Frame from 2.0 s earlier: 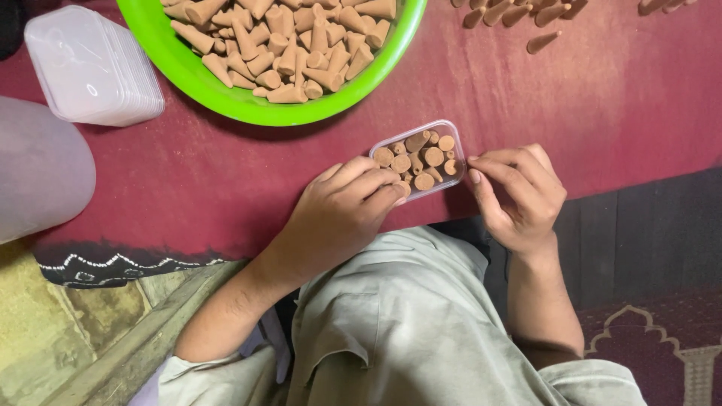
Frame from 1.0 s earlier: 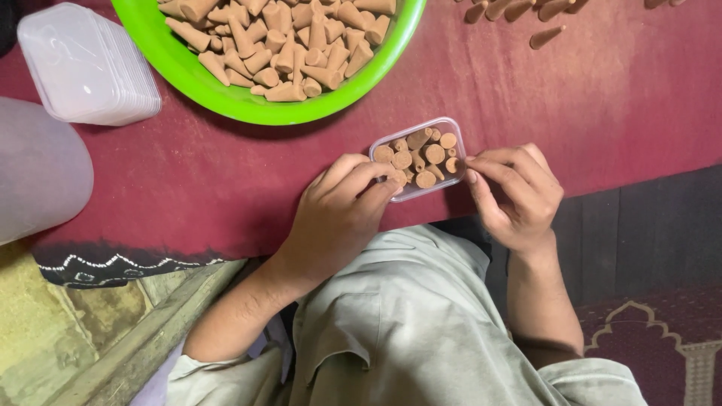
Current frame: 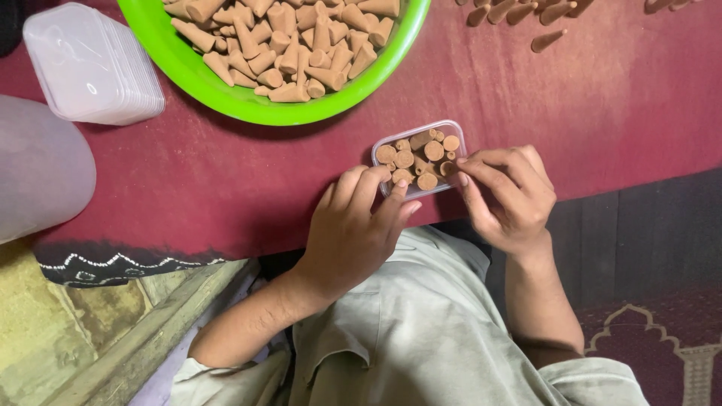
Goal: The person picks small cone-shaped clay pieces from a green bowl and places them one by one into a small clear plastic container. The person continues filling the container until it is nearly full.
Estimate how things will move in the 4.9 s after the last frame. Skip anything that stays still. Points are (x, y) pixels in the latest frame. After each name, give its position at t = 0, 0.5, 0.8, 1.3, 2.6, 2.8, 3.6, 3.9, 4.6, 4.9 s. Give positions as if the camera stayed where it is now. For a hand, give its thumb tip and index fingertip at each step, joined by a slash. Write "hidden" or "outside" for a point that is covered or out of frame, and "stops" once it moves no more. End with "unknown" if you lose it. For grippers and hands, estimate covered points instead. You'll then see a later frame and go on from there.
slender brown clay cone: (547, 41) (547, 41) (547, 41) (547, 41) (548, 40) (538, 73) hidden hidden (409, 140) (409, 140)
left hand: (413, 201)/(402, 183) (396, 210)/(396, 185) (390, 205)/(398, 186) (375, 200)/(377, 180) (390, 190)/(393, 171) (387, 188)/(396, 170) (388, 190)/(397, 168) (388, 190)/(397, 170) (391, 189)/(399, 165) (397, 193)/(399, 165)
right hand: (462, 170)/(457, 164) (438, 196)/(436, 185) (439, 194)/(434, 179) (471, 177)/(470, 157) (544, 32)/(548, 39) (541, 72)/(535, 71) (429, 146)/(415, 158) (440, 145)/(414, 156) (462, 161)/(449, 160) (438, 174)/(429, 173)

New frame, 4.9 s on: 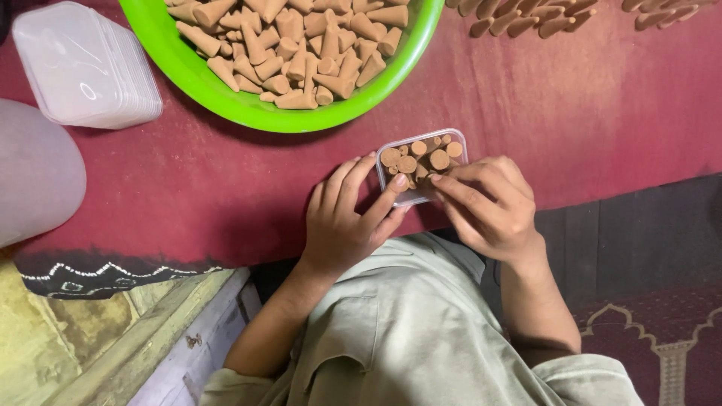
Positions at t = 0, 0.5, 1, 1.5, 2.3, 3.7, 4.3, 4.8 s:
slender brown clay cone: (419, 148) (419, 148) (419, 147) (422, 151) (423, 153) (516, 152) (475, 128) (475, 128)
left hand: (403, 201)/(406, 174) (406, 209)/(404, 178) (402, 203)/(405, 176) (404, 205)/(405, 177) (405, 206)/(402, 177) (424, 147)/(435, 145) (423, 181)/(420, 167) (397, 210)/(400, 185)
right hand: (444, 183)/(436, 182) (474, 172)/(467, 166) (422, 187)/(422, 150) (433, 174)/(429, 148) (428, 158)/(432, 146) (534, 147)/(531, 139) (446, 188)/(459, 161) (444, 198)/(448, 191)

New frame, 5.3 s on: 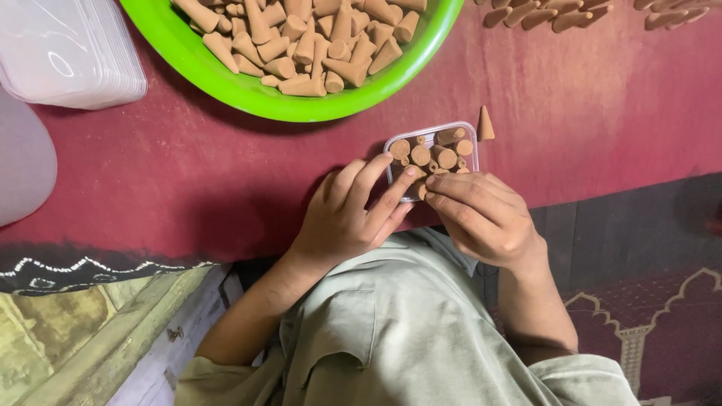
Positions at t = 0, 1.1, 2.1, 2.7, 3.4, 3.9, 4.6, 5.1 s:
slender brown clay cone: (486, 125) (486, 125) (486, 125) (500, 127) (471, 139) (451, 147) stops
thick tan clay cone: (425, 189) hidden (439, 182) stops
left hand: (408, 204)/(413, 170) (405, 200)/(408, 172) (435, 194)/(438, 151) (436, 188)/(437, 151) (435, 183)/(435, 150) (431, 183)/(444, 146) stops
right hand: (433, 193)/(431, 203) (442, 157)/(440, 161) (510, 137)/(511, 122) (518, 138)/(522, 123) (465, 147)/(451, 145) (461, 160)/(451, 143) (526, 97)/(531, 75) (499, 25)/(503, 16)

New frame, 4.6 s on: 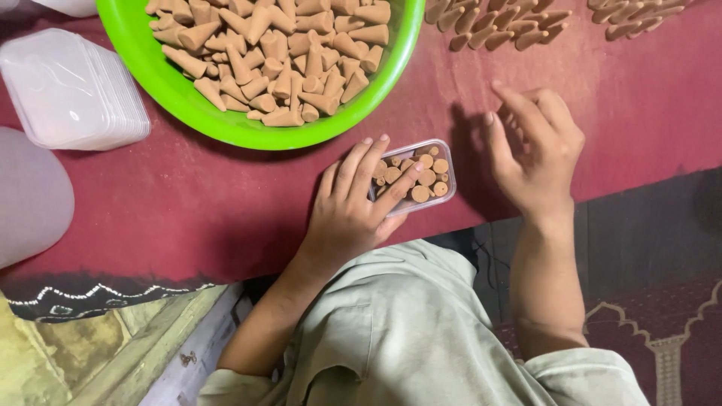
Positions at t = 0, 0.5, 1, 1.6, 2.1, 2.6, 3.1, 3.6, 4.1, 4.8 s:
dark brown clay cone: (459, 42) (456, 46) (474, 110) (454, 45) stops
pale tan clay cone: hidden hidden hidden hidden (617, 14) (612, 17) (519, 148) (416, 157) (408, 154) (409, 152)
right hand: (493, 109)/(493, 89) (462, 46)/(463, 38) (475, 108)/(475, 103) (461, 43)/(473, 33) (616, 23)/(625, 11) (626, 7)/(623, 18) (533, 139)/(530, 128) (411, 160)/(419, 147) (433, 155)/(414, 148) (417, 154)/(415, 149)

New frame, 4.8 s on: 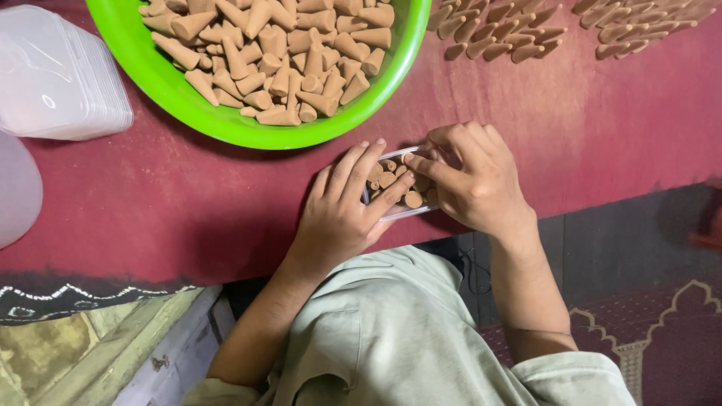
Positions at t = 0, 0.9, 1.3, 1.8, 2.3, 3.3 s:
small clear plastic container: (404, 184) (409, 186) (404, 184) (404, 184) (404, 184) (401, 159)
left hand: (408, 205)/(411, 175) (406, 205)/(391, 146) (384, 207)/(385, 158) (374, 212)/(379, 152) (383, 210)/(376, 148) (353, 171)/(348, 136)
right hand: (417, 161)/(415, 156) (465, 150)/(458, 137) (462, 153)/(455, 143) (464, 151)/(456, 139) (464, 147)/(455, 136) (454, 166)/(446, 152)

